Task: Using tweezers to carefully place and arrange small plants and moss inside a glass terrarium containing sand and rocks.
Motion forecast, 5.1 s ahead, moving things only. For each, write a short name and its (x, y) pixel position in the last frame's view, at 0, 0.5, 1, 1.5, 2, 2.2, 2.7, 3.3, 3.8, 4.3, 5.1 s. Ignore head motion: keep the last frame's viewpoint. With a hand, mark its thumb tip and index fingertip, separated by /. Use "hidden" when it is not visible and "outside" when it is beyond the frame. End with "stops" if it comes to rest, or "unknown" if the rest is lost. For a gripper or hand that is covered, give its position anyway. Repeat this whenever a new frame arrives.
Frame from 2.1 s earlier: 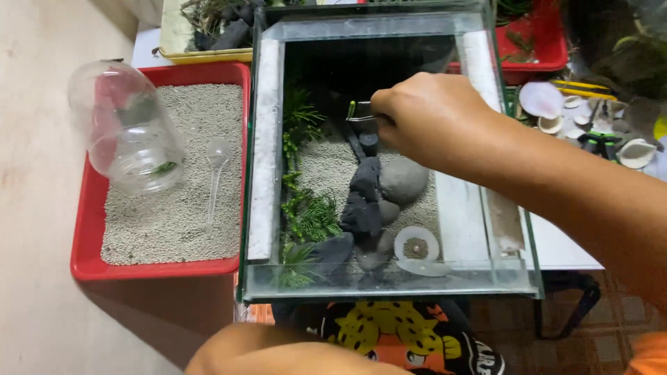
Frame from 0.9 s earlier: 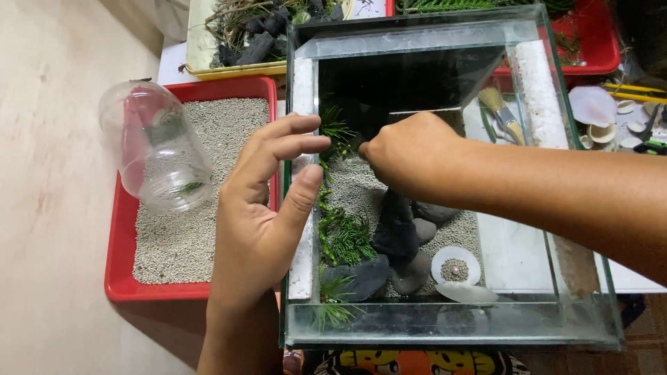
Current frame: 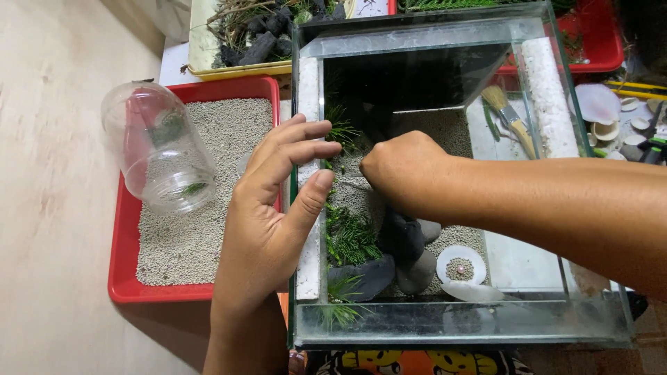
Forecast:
metal tweezers: (360, 181) (356, 163) (354, 163) (354, 160) (354, 161) hidden hidden hidden hidden hidden hidden
right hand: (396, 181)/(390, 188) (396, 170)/(390, 176) (392, 167)/(386, 174) (388, 162)/(384, 171) (387, 162)/(383, 169) (385, 164)/(380, 172) (389, 167)/(381, 172) (389, 170)/(380, 171) (386, 169)/(380, 170) (384, 168)/(378, 169) (378, 164)/(376, 167)

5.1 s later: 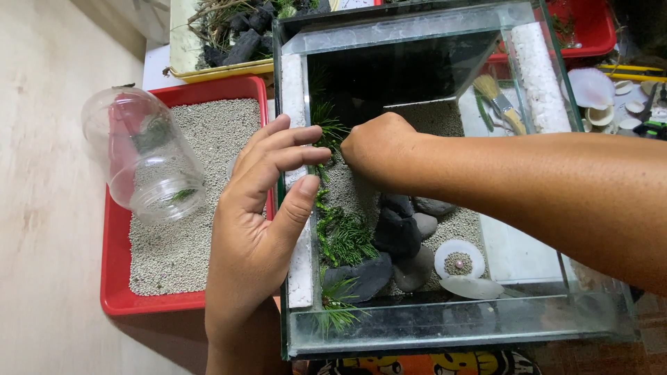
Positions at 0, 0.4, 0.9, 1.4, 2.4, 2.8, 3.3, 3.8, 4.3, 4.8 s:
right hand: (369, 161)/(368, 164) (373, 162)/(368, 164) (374, 163)/(368, 165) (375, 166)/(370, 165) (384, 163)/(379, 164) (389, 163)/(382, 165) (384, 162)/(384, 167) (379, 166)/(380, 172) (377, 169)/(373, 172) (383, 164)/(378, 165)

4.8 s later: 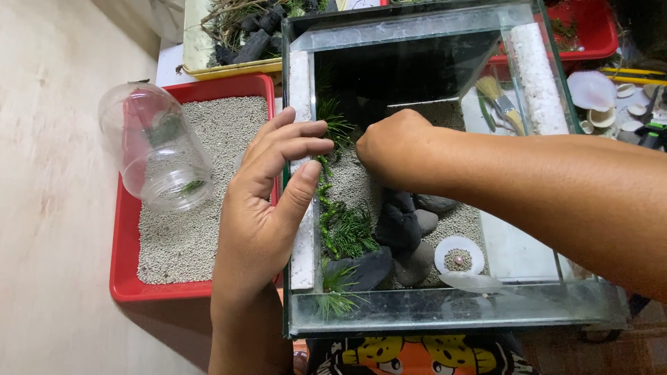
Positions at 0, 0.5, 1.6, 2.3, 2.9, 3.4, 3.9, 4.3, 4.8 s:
metal tweezers: (353, 158) (355, 160) (417, 122) (440, 106) (452, 97) outside outside (565, 78) (567, 86)
large pinkish-white seashell: (592, 92) (592, 92) (592, 92) (592, 92) (592, 92) (592, 92) (592, 92) (597, 89) (604, 85)
left hand: (314, 165)/(329, 149) (314, 165)/(330, 150) (324, 169)/(333, 151) (374, 170)/(375, 134) (355, 157)/(358, 119) (367, 155)/(364, 119) (349, 166)/(348, 124) (346, 168)/(346, 126) (343, 173)/(338, 129)
right hand: (385, 160)/(380, 162) (386, 159)/(385, 162) (454, 138)/(466, 142) (463, 129)/(459, 116) (472, 115)/(467, 103) outside outside/(666, 39) (572, 85)/(563, 82) (549, 103)/(567, 85)

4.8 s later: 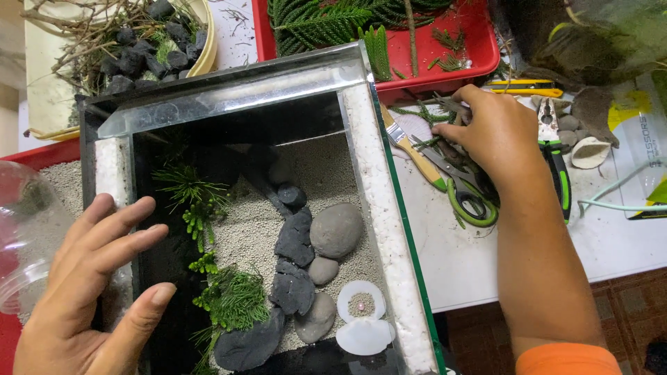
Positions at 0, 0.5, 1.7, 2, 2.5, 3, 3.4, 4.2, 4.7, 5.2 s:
metal tweezers: (454, 106) (434, 124) (420, 112) (458, 99) (492, 89) (477, 111) (434, 108) (447, 158) (441, 134) (434, 108)
large pinkish-white seashell: (483, 109) (487, 107) (502, 98) (502, 98) (476, 106) (501, 95) stops
left hand: (168, 284)/(160, 231) (168, 287)/(161, 232) (168, 288)/(160, 234) (168, 287)/(156, 235) (168, 288)/(157, 235) (171, 287)/(160, 232) (173, 286)/(160, 232) (168, 301)/(158, 236) (170, 292)/(159, 236) (175, 292)/(164, 237)
right hand: (440, 126)/(456, 105) (418, 141)/(443, 138) (428, 122)/(433, 120) (460, 108)/(458, 109) (484, 99)/(481, 96) (476, 120)/(479, 123) (444, 120)/(446, 95) (461, 153)/(459, 146) (445, 115)/(440, 111) (424, 115)/(428, 112)

